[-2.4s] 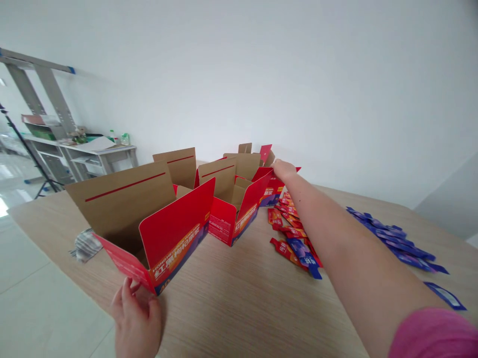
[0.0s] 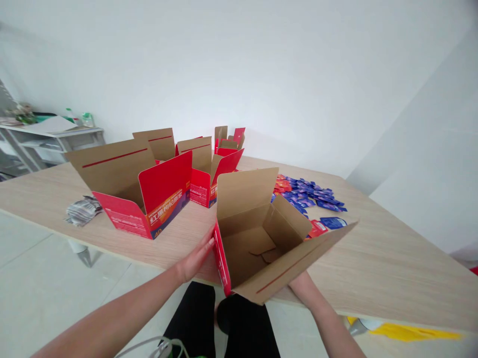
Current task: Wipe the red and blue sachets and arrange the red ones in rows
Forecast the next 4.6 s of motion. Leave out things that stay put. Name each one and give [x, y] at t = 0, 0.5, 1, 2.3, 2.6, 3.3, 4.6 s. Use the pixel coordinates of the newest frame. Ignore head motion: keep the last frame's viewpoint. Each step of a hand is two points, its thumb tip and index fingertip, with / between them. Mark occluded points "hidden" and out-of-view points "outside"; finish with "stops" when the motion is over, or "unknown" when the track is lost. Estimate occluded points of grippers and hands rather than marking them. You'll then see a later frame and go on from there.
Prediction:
open red cardboard box: [261, 239] [233, 241] [183, 207] [187, 195] stops
grey striped cloth: [83, 211] [83, 211] [83, 211] [83, 211] [98, 204] [188, 274] [301, 261]
red sachet: [248, 207] [248, 207] [248, 207] [248, 207] [248, 207] [248, 207] [254, 228]
left hand: [213, 239]/[219, 227] [191, 265]/[188, 242] unknown

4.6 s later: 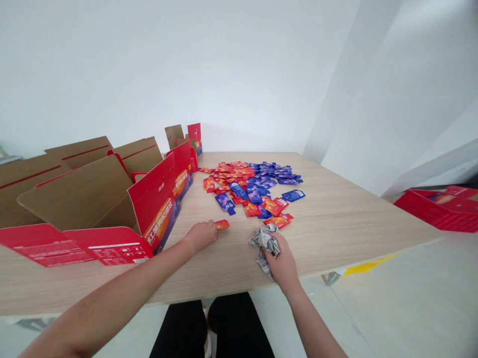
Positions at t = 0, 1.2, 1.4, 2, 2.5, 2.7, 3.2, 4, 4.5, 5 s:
grey striped cloth: [266, 245] [251, 285] [248, 277] [225, 297] [261, 265] [272, 255] [262, 281] [248, 300] [263, 274] [257, 246]
red sachet: [221, 225] [226, 280] [217, 280] [202, 238] [203, 256] [202, 258] stops
red sachet: [279, 221] [279, 221] [279, 221] [279, 221] [269, 228] [264, 231] [250, 255] [228, 243] [211, 250] [213, 272]
left hand: [217, 234]/[216, 231] [211, 270]/[222, 260] [219, 279]/[226, 288] [209, 241]/[218, 241] [203, 250]/[203, 244] [206, 252]/[210, 240] [250, 250]/[248, 250] [235, 243]/[241, 245] [217, 242]/[218, 248] [208, 258]/[213, 244]
right hand: [267, 247]/[266, 234] [239, 261]/[238, 250] [239, 262]/[247, 247] [228, 309]/[220, 292] unknown

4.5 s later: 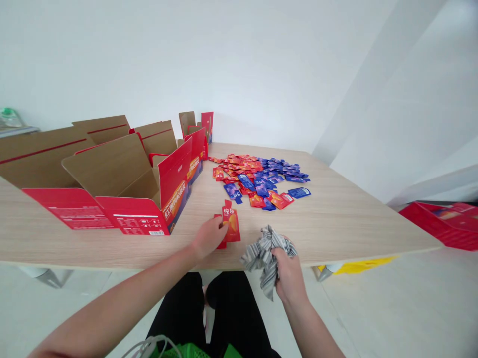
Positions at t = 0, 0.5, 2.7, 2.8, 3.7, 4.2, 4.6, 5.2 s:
grey striped cloth: [267, 255] [264, 231] [308, 266] [336, 263] [276, 265] [284, 256] [238, 225] [184, 252]
red sachet: [231, 223] [239, 233] stops
red sachet: [277, 200] [277, 200] hidden [270, 234] [247, 217] [254, 244] [247, 235] [247, 235]
red sachet: [287, 198] [287, 198] [287, 198] [287, 198] [287, 198] [287, 198] [284, 200] [295, 225]
left hand: [226, 225]/[226, 230] [217, 237]/[221, 226] unknown
right hand: [269, 249]/[270, 239] [263, 231]/[267, 221] [309, 259]/[310, 247] [332, 256]/[339, 245] [278, 258]/[280, 249] [286, 248]/[291, 241] [276, 208]/[272, 205] [286, 230]/[288, 229]

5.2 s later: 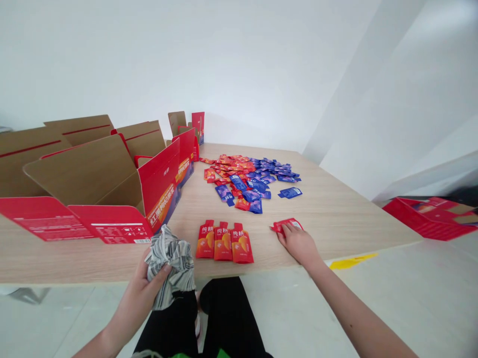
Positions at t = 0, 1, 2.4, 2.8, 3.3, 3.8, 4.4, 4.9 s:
grey striped cloth: [171, 263] [233, 273] [184, 247] [183, 248] [228, 255] [192, 279] [216, 235] [203, 248]
red sachet: [287, 226] hidden [255, 243] stops
red sachet: [242, 204] [242, 204] [239, 204] [250, 197] [205, 225] [211, 252] [245, 248] [284, 230]
left hand: [169, 259]/[164, 247] [217, 279]/[234, 260] [179, 249]/[180, 237] [178, 250]/[179, 238] [224, 267]/[230, 251] [210, 250]/[222, 244] [225, 248]/[226, 232] [197, 255]/[202, 241]

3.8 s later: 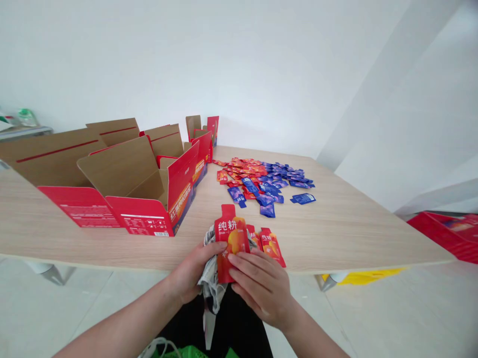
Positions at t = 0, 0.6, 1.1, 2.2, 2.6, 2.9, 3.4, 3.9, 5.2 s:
grey striped cloth: [212, 268] [234, 231] [218, 243] [205, 239] [206, 238] [205, 238] [214, 264] [215, 263] [217, 257]
red sachet: [232, 244] [266, 243] [299, 232] [272, 236] stops
red sachet: hidden hidden hidden hidden [251, 185] [251, 184] [233, 233] [241, 242] [298, 228]
left hand: [230, 243]/[238, 240] [242, 243]/[243, 229] [212, 249]/[217, 237] [202, 238]/[201, 231] [201, 239]/[202, 232] [202, 239]/[202, 231] [226, 247]/[228, 238] [234, 259]/[234, 238] [217, 260]/[216, 254]
right hand: [241, 284]/[231, 266] [270, 226]/[259, 226] [292, 220]/[292, 224] [260, 209]/[260, 203] [244, 200]/[246, 195] [259, 184]/[255, 184] [252, 255]/[241, 245] [264, 245]/[260, 226] [298, 215]/[294, 223]

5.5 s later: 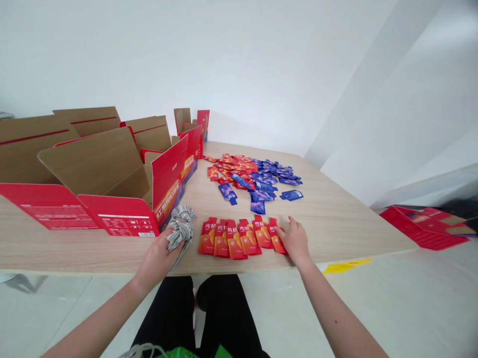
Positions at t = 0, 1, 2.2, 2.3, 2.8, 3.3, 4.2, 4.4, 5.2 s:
grey striped cloth: [181, 229] [182, 233] [184, 233] [184, 234] [181, 231] [204, 246] [215, 249] [233, 292] [182, 235]
red sachet: hidden hidden [242, 198] [242, 197] [241, 191] [233, 244] [237, 234] [273, 217] [290, 236]
left hand: [183, 239]/[184, 232] [182, 244]/[182, 235] [181, 245]/[183, 236] [181, 245]/[183, 235] [186, 232]/[186, 225] [219, 225]/[214, 223] [226, 237]/[228, 228] [239, 281]/[243, 272] [183, 240]/[183, 234]
right hand: [274, 224]/[280, 218] [242, 193]/[239, 191] [237, 199]/[239, 194] [237, 198]/[239, 193] [258, 179]/[249, 185] [249, 242]/[243, 235] [259, 239]/[251, 230] [285, 221]/[272, 222] [287, 219]/[291, 217]

